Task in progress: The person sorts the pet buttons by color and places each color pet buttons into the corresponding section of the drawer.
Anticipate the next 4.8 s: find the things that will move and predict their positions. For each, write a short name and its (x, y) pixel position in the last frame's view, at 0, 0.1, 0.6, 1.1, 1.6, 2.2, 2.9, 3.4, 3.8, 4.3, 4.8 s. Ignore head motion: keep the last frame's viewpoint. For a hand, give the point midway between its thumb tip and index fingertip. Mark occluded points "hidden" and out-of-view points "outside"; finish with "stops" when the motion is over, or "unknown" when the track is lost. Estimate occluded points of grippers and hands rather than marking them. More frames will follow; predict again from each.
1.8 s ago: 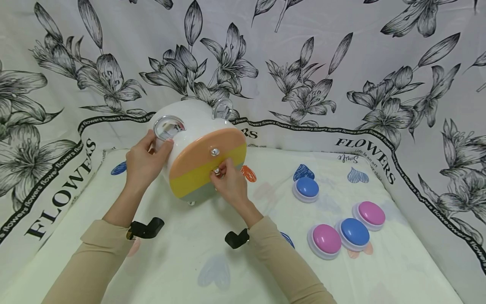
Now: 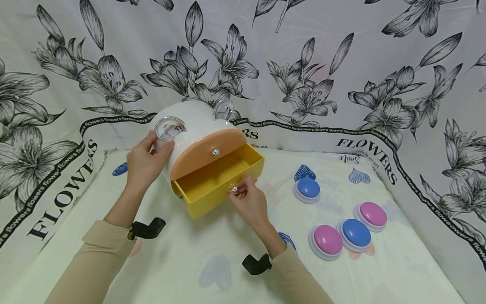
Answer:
yellow drawer: (217, 182) (218, 182) (221, 185) (223, 187) stops
right hand: (229, 191) (229, 192) (235, 198) (238, 204) (240, 207) (241, 209) (249, 208) (283, 211) (308, 216) (326, 229) (323, 234)

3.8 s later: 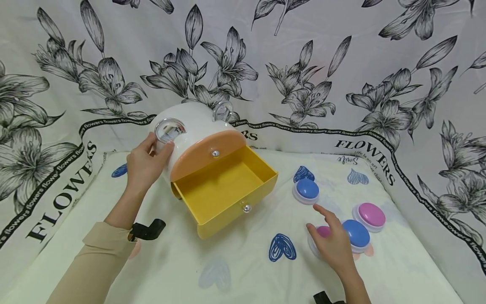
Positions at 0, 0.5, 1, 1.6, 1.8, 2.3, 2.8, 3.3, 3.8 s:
pink pet button: (322, 234) (322, 234) (327, 241) (327, 241) (327, 241) (319, 228) (311, 212) (302, 192) (289, 175)
right hand: (307, 217) (325, 230) (322, 235) (321, 239) (319, 239) (313, 226) (305, 210) (296, 189) (281, 173)

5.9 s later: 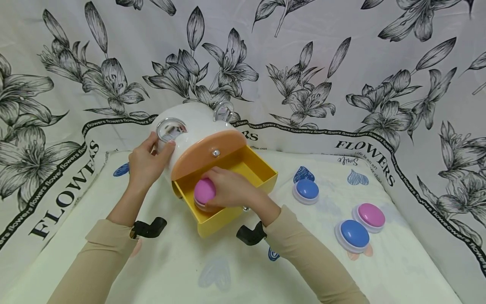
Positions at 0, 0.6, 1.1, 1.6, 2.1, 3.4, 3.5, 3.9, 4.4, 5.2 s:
right hand: (195, 192) (190, 193) (193, 193) (197, 185) (212, 180) (332, 188) (339, 189) (361, 194) (370, 207) (371, 216)

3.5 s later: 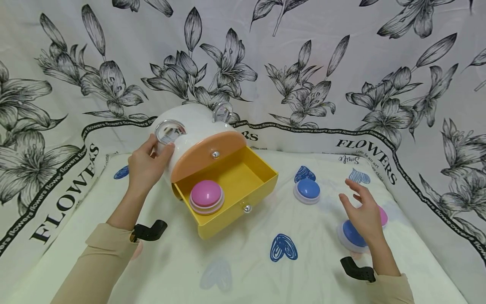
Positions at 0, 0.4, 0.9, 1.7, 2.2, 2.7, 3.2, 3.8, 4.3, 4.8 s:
pink pet button: (383, 217) (383, 217) (371, 215) (372, 215) (373, 212) (362, 202) (345, 191) (327, 178) (310, 165) (287, 156)
left hand: (158, 138) (159, 139) (158, 148) stops
right hand: (340, 188) (363, 193) (372, 206) (373, 215) (375, 211) (361, 201) (345, 190) (326, 175) (309, 164) (284, 155)

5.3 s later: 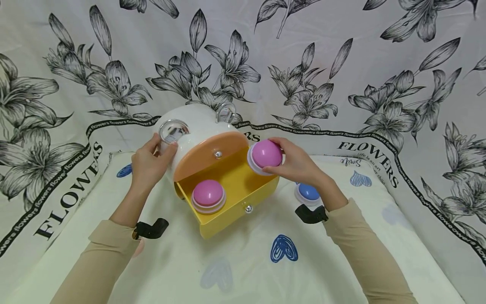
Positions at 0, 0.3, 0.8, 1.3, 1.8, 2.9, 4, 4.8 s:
pink pet button: (265, 156) (254, 161) (241, 170) (236, 176) stops
right hand: (261, 155) (248, 160) (233, 170) (227, 177) (228, 178) (235, 165) (264, 188) (247, 210)

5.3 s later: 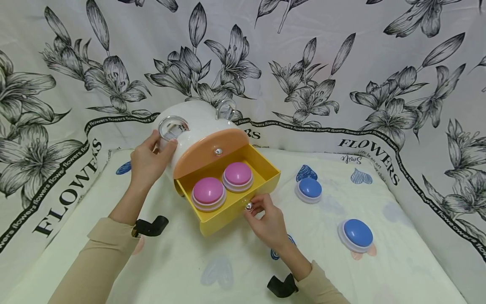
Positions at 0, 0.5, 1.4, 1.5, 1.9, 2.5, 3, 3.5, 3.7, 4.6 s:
yellow drawer: (228, 193) (228, 193) (224, 190) (223, 189) (218, 184) (213, 179) (208, 175) stops
right hand: (242, 208) (242, 207) (236, 198) (234, 196) (228, 188) (219, 178) (214, 173) (213, 171) (213, 171) (215, 188)

